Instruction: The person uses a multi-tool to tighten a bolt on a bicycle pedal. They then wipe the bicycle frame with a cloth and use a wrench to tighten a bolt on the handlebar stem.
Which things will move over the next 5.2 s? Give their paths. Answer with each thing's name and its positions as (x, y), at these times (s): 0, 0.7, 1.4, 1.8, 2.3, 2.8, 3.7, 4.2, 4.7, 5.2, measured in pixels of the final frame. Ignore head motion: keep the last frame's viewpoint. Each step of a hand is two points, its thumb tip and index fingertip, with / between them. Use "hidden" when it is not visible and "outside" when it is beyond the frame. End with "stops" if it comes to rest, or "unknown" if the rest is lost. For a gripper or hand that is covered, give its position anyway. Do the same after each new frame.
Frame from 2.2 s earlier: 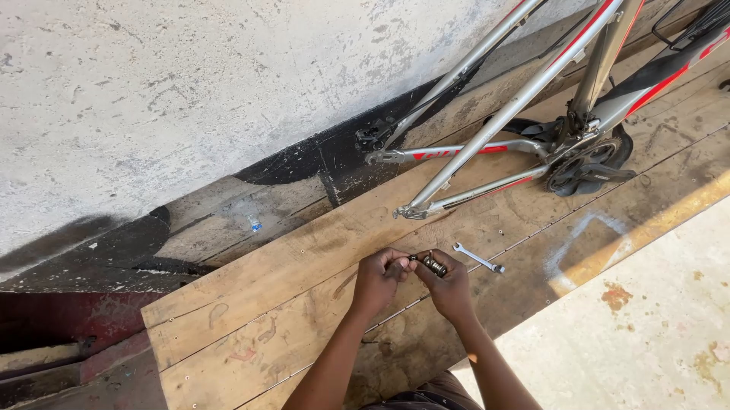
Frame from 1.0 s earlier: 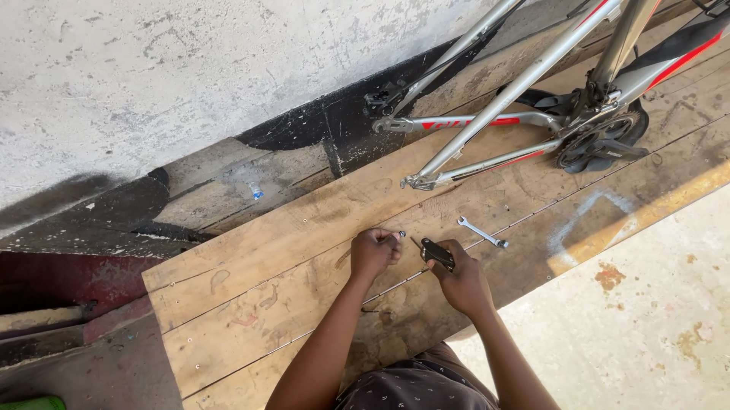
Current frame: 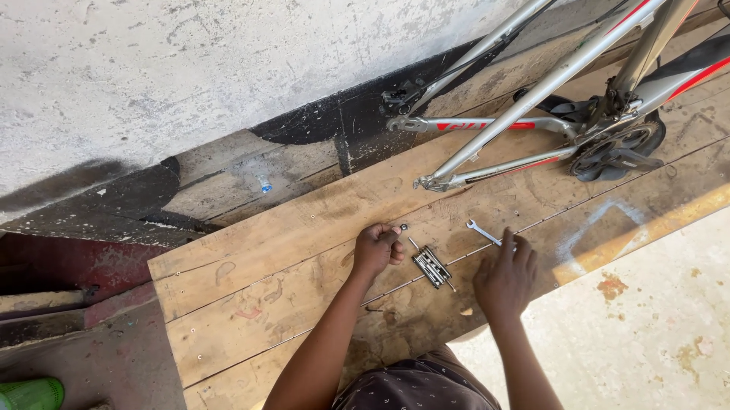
black folding multi-tool: (431, 268) (431, 268) (431, 268) (431, 268) (431, 268) (431, 268) (431, 268) (431, 268) (431, 268) (488, 275)
small silver wrench: (488, 236) (457, 248) (440, 230) (448, 231) (455, 247) (469, 290) (500, 241) (494, 243) (505, 243) (592, 261)
small dark metal part with bolt: (401, 228) (432, 228) (430, 227) (417, 221) (428, 208) (441, 218) (447, 226) (442, 225) (465, 229) (473, 240)
left hand: (398, 231)/(401, 234) (428, 232)/(430, 233) (424, 231)/(428, 233) (412, 225)/(417, 228) (423, 214)/(427, 215) (437, 223)/(439, 228) (442, 227)/(443, 236) (437, 226)/(435, 234) (458, 230)/(467, 236) (467, 240)/(481, 245)
right hand: (485, 260)/(506, 233) (457, 264)/(442, 272) (441, 251)/(456, 245) (449, 254)/(461, 246) (459, 262)/(458, 275) (460, 301)/(459, 309) (482, 272)/(481, 277) (472, 265)/(473, 273) (464, 260)/(491, 240) (480, 255)/(471, 241)

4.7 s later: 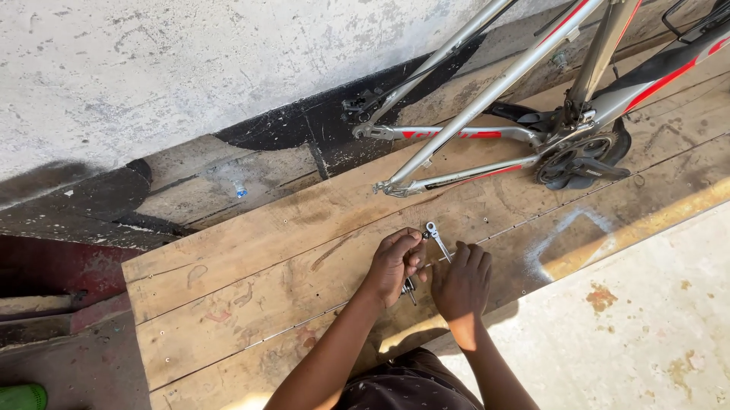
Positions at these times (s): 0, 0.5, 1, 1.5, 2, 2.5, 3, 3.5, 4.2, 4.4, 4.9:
black folding multi-tool: (407, 286) (447, 288) (539, 292) (545, 310) (547, 316) (536, 311) (536, 295) (560, 329) (571, 350) (568, 343) (536, 313)
small dark metal part with bolt: (425, 235) (418, 243) (449, 258) (484, 279) (487, 287) (476, 277) (484, 268) (506, 306) (509, 334) (501, 321) (473, 289)
left hand: (419, 235)/(428, 241) (413, 242)/(426, 248) (443, 255)/(450, 276) (467, 283)/(462, 293) (477, 297)/(484, 274) (466, 284)/(474, 271) (466, 280)/(479, 259) (480, 306)/(493, 309) (484, 350)/(499, 338) (499, 336)/(491, 333) (464, 296)/(464, 279)
right hand: (432, 266)/(458, 247) (435, 259)/(430, 246) (490, 283)/(489, 271) (494, 292)/(494, 301) (499, 292)/(501, 324) (486, 285)/(486, 307) (485, 276)/(488, 285) (496, 316)/(494, 291) (526, 352)/(501, 313) (514, 336)/(495, 307) (516, 321)/(493, 270)

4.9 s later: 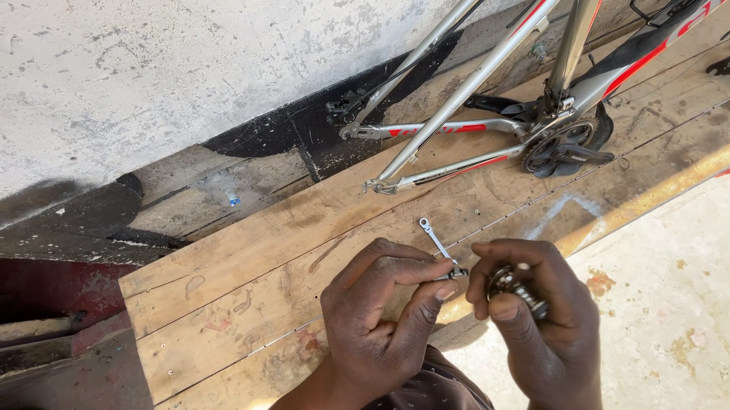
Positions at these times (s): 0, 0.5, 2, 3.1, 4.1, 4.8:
black folding multi-tool: (519, 293) (502, 290) (479, 309) (471, 299) (471, 312) (459, 311)
small dark metal part with bolt: (454, 273) (411, 234) (421, 237) (419, 240) stops
left hand: (445, 281)/(445, 265) (404, 245)/(408, 237) (414, 246)/(415, 242) (401, 245)/(414, 232) (401, 253)/(406, 239) (401, 254)/(403, 248)
right hand: (497, 301)/(477, 256) (478, 315)/(472, 266) (460, 324)/(471, 278) (459, 302)/(451, 257) (453, 314)/(446, 264) (451, 315)/(437, 264)

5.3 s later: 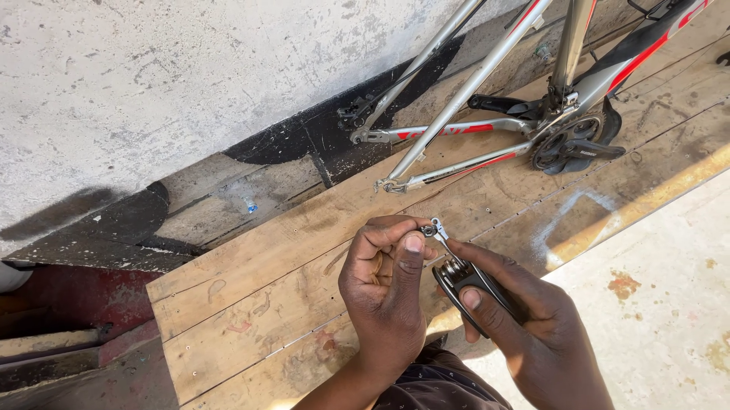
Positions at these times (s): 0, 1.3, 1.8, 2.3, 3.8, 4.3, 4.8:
black folding multi-tool: (471, 294) (489, 294) (481, 279) (468, 293) (473, 272) (472, 271) (482, 289)
small dark metal part with bolt: (428, 230) (438, 230) (437, 243) (430, 233) (435, 242) stops
left hand: (413, 238)/(417, 235) (431, 237)/(440, 216) (429, 248)/(438, 232) (424, 243)/(435, 225) (429, 246)/(445, 234) (430, 245)/(453, 238) (431, 246)/(454, 242)

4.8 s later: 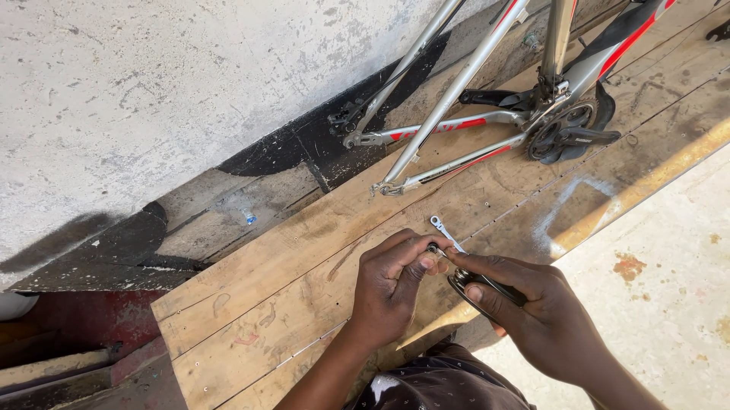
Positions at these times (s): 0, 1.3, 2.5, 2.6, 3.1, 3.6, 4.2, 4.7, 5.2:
black folding multi-tool: (484, 290) (456, 290) (459, 304) (458, 306) (449, 305) (450, 308) (442, 302) (455, 295) (461, 293)
small dark metal part with bolt: (432, 247) (422, 251) (419, 258) (419, 259) (417, 257) (417, 259) (410, 261) (419, 255) (421, 250)
left hand: (428, 254)/(452, 246) (419, 251)/(436, 250) (415, 259)/(433, 257) (415, 261)/(433, 258) (414, 260)/(431, 258) (412, 261)/(430, 257) (407, 262)/(426, 253) (418, 260)/(425, 244) (423, 258)/(421, 246)
right hand: (469, 294)/(449, 259) (444, 288)/(433, 259) (455, 280)/(431, 276) (452, 283)/(429, 278) (440, 291)/(429, 278) (450, 285)/(429, 280) (436, 288)/(422, 276) (442, 292)/(431, 271) (448, 289)/(437, 268)

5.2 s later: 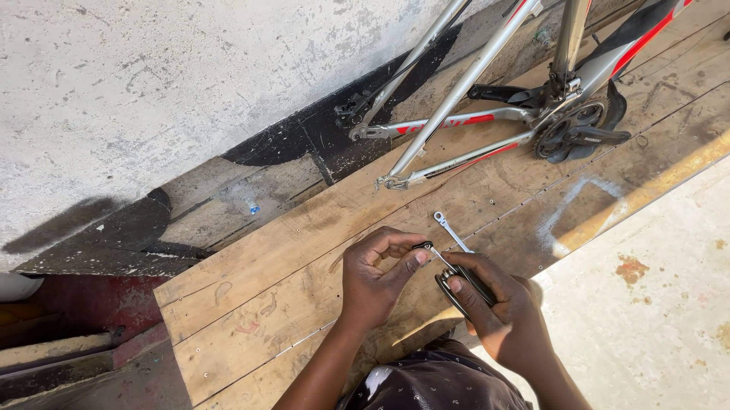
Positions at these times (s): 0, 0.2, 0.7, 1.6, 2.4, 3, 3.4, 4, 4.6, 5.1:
black folding multi-tool: (464, 289) (462, 286) (450, 284) (465, 283) (457, 288) (450, 286) (458, 278) (447, 276) (444, 268) (458, 272)
left hand: (427, 252)/(425, 241) (424, 251)/(425, 239) (418, 248)/(422, 236) (426, 261)/(431, 247) (422, 261)/(425, 235) (414, 256)/(410, 223) (410, 264)/(421, 250) (421, 258)/(423, 247) (422, 259)/(414, 246) (421, 248)/(431, 263)
right hand: (451, 284)/(440, 263) (447, 280)/(440, 260) (440, 287)/(433, 240) (477, 294)/(437, 232) (432, 295)/(422, 240) (432, 283)/(424, 251) (444, 283)/(441, 246) (430, 273)/(445, 254) (424, 268)/(436, 240) (431, 271)/(442, 248)

